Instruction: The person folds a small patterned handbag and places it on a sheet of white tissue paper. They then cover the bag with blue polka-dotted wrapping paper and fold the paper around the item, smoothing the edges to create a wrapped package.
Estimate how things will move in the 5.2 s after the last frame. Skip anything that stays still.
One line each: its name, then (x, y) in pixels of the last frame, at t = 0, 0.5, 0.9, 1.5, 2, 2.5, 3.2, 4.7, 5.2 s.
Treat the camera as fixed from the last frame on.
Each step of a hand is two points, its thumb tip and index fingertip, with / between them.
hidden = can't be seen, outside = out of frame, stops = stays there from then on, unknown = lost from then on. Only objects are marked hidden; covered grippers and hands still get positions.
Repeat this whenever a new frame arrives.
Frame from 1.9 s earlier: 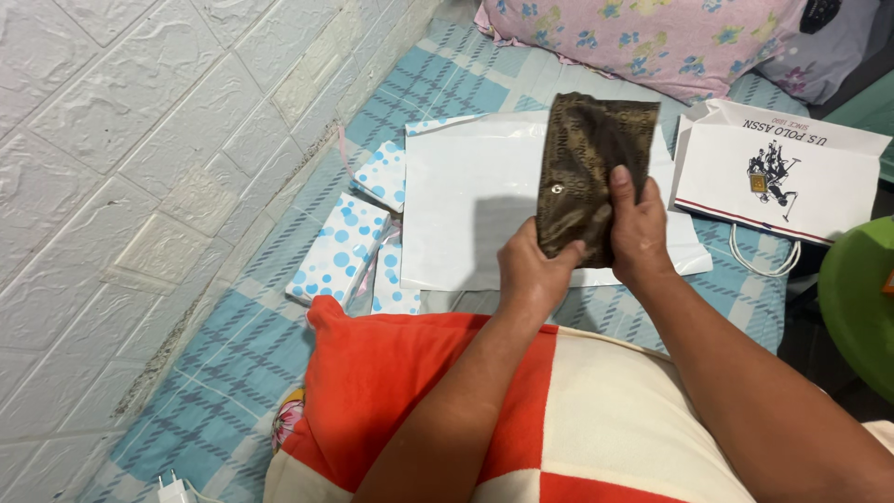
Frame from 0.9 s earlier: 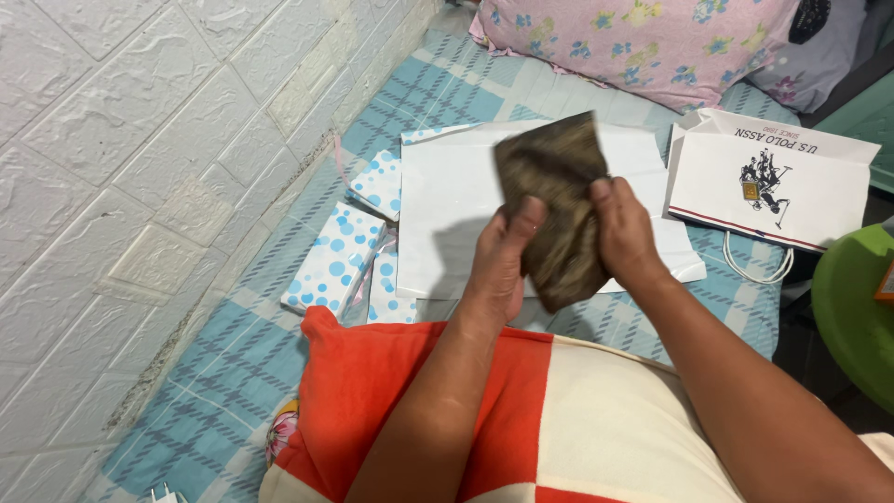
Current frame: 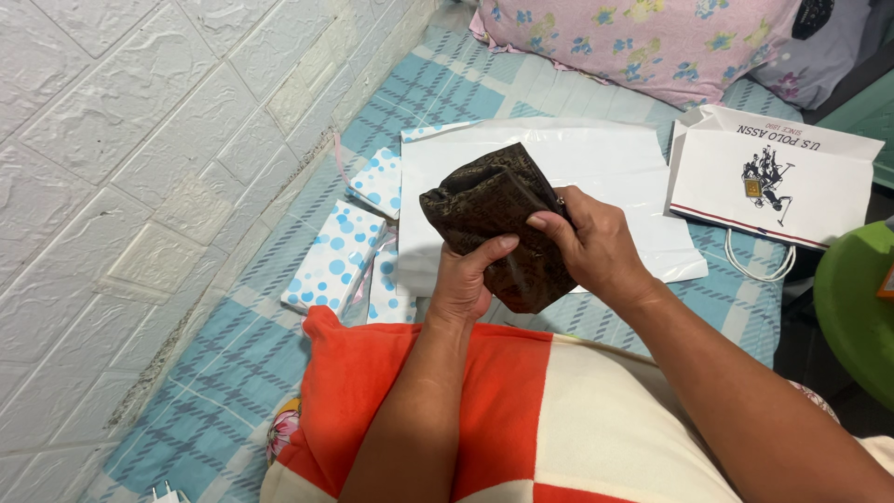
brown patterned handbag: (503, 224) (503, 239) (510, 247) (534, 266) (578, 231) (563, 225) (511, 233) (524, 260) (533, 281)
left hand: (512, 241)/(503, 214) (470, 243)/(459, 191) (521, 283)/(508, 215) (520, 242)/(509, 235) (465, 290)/(471, 293) (495, 284)/(497, 315) (524, 244)/(491, 227) (527, 287)/(517, 246) (523, 310)/(526, 258)
right hand: (535, 217)/(546, 206) (526, 257)/(535, 223) (539, 267)/(536, 232) (541, 278)/(543, 239) (590, 225)/(598, 224) (577, 217)/(578, 215) (530, 267)/(533, 214) (547, 282)/(533, 227) (554, 278)/(562, 255)

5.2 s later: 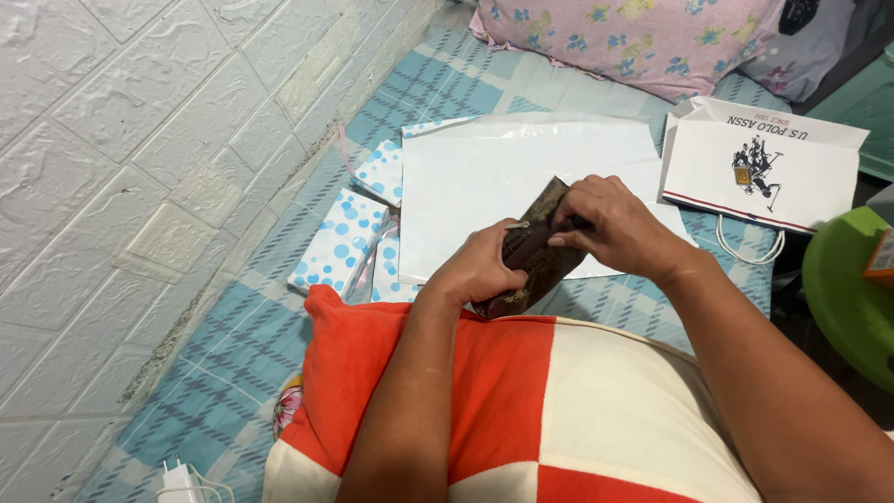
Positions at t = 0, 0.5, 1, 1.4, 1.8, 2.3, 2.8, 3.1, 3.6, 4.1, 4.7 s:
brown patterned handbag: (534, 251) (528, 272) (533, 264) (545, 257) (559, 273) (570, 235) (564, 219) (537, 202) (515, 208) (540, 187) (527, 190)
left hand: (524, 279)/(527, 231) (534, 294)/(533, 253) (516, 257)/(527, 254) (554, 286)/(525, 264) (565, 285)/(545, 259) (552, 248)/(543, 232) (543, 224)/(540, 209) (519, 205)/(520, 201) (519, 214)/(502, 218) (514, 216)/(496, 185) (525, 221)/(501, 197)
right hand: (554, 246)/(561, 224) (540, 268)/(532, 242) (548, 280)/(542, 259) (546, 263)/(539, 245) (548, 229)/(567, 219) (651, 139)/(608, 149) (599, 176)/(599, 167) (550, 231)/(550, 202) (520, 228)/(554, 201) (555, 182)/(559, 183) (544, 197)/(558, 189)

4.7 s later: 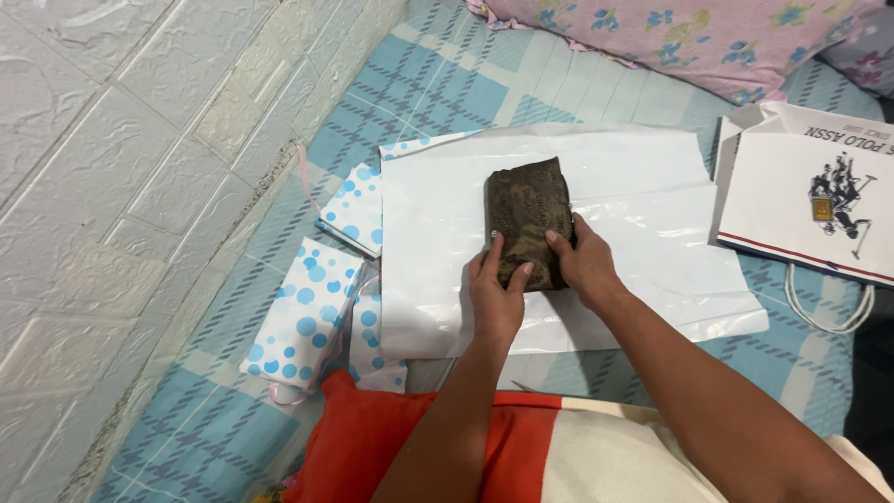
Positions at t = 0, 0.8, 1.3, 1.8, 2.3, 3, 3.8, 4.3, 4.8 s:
brown patterned handbag: (531, 224) (537, 295) stops
blue polka-dot wrapping paper sheet with white back: (587, 217) (587, 217) (587, 217) (587, 217) (583, 249) (580, 283) (577, 282) (584, 287) (584, 287)
left hand: (528, 268)/(498, 235) (552, 248)/(550, 208) (572, 246)/(553, 205) (568, 251)/(551, 209) (566, 255)/(553, 213) (562, 305)/(550, 258) (559, 305)/(545, 259) (562, 305)/(548, 257) (574, 310)/(558, 256)
right hand: (551, 235)/(568, 219) (582, 244)/(586, 231) (675, 230)/(682, 209) (561, 270)/(574, 275) (534, 354)/(529, 343) (543, 376)/(540, 369) (687, 286)/(697, 264) (639, 283)/(654, 220) (598, 369)/(588, 283)

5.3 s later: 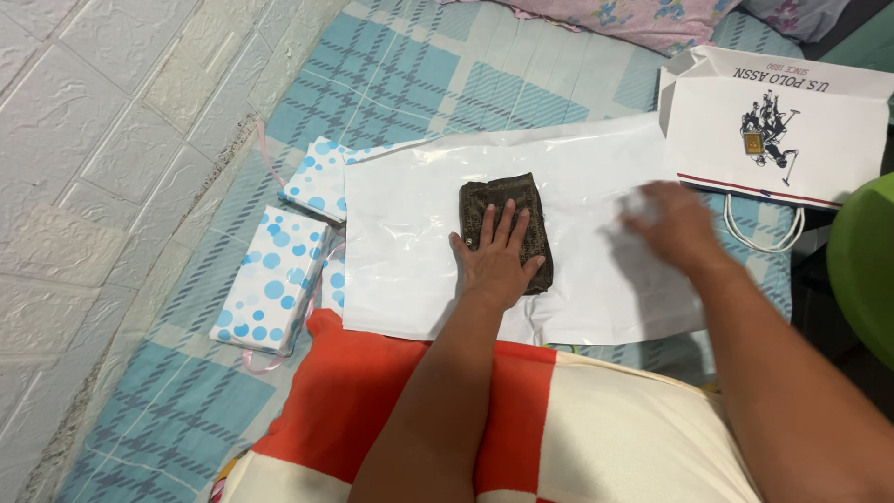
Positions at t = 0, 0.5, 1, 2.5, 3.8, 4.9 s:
blue polka-dot wrapping paper sheet with white back: (553, 235) (555, 234) (554, 232) (557, 235) (464, 231) (557, 235)
left hand: (540, 258)/(524, 212) (541, 257)/(524, 212) (542, 257)/(525, 212) (549, 260)/(529, 212) (546, 270)/(532, 217) (557, 272)/(529, 213)
right hand: (619, 218)/(641, 184) (656, 231)/(658, 193) (655, 230)/(664, 193) (618, 207)/(637, 176) (522, 241)/(523, 199) (557, 227)/(550, 194)

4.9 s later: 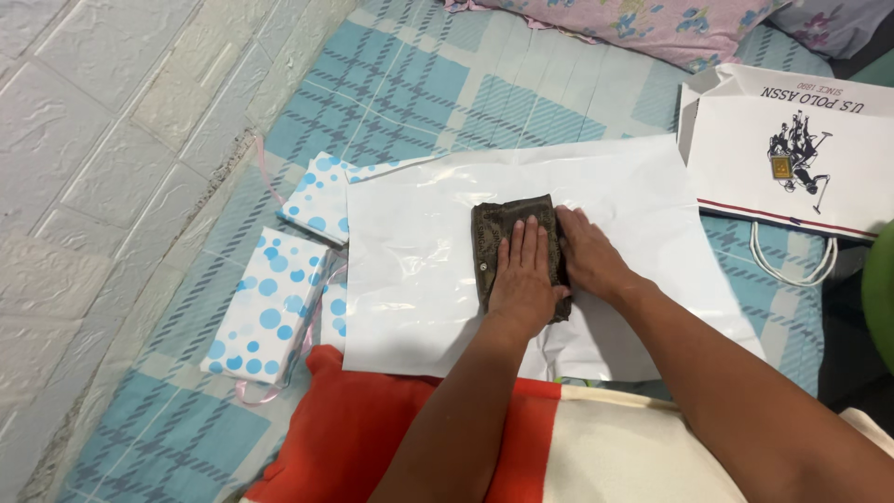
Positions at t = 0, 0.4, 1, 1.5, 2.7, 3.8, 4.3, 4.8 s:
blue polka-dot wrapping paper sheet with white back: (570, 286) (570, 286) (570, 286) (579, 262) (471, 265) stops
left hand: (569, 291)/(539, 228) (574, 286)/(542, 226) (569, 285)/(544, 224) (564, 284)/(550, 228) (568, 290)/(551, 229) (484, 296)/(488, 268) (583, 274)/(537, 216) (589, 310)/(562, 252)
right hand: (568, 242)/(561, 207) (567, 234)/(556, 197) (603, 375)/(586, 277) (674, 253)/(700, 209) (584, 197)/(558, 187) (494, 245)/(525, 194) (500, 245)/(525, 192) (559, 158)/(558, 131)

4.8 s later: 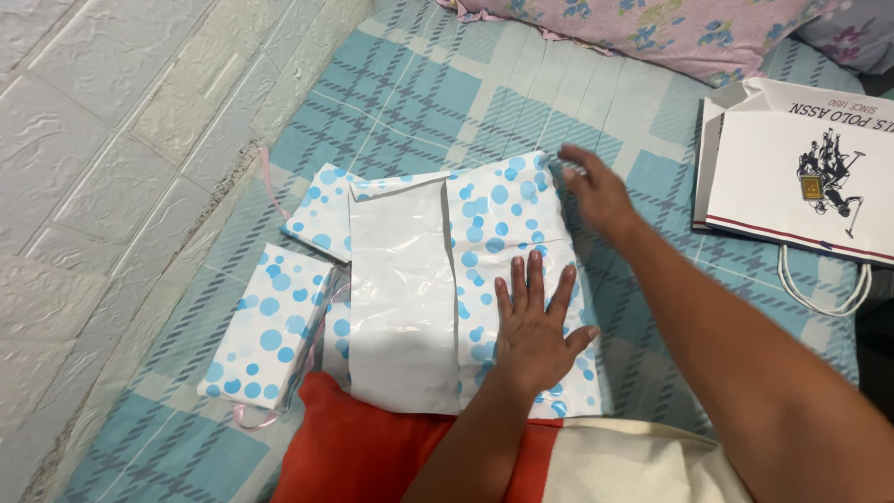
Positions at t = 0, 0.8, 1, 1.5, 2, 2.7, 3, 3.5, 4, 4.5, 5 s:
left hand: (593, 328)/(565, 268) (593, 347)/(580, 287) (594, 349)/(577, 295) (592, 347)/(580, 286) (598, 344)/(584, 286) (596, 348)/(579, 293) (589, 345)/(532, 270) (582, 349)/(517, 278) (584, 352)/(518, 283) unknown
right hand: (562, 172)/(562, 144) (539, 154)/(547, 145) (497, 273)/(482, 237) (497, 211)/(492, 177) (498, 193)/(499, 166) (509, 264)/(492, 229) (495, 241)/(488, 208) (509, 216)/(505, 192) (543, 162)/(547, 167) (559, 121)/(565, 114) (509, 294)/(508, 253)

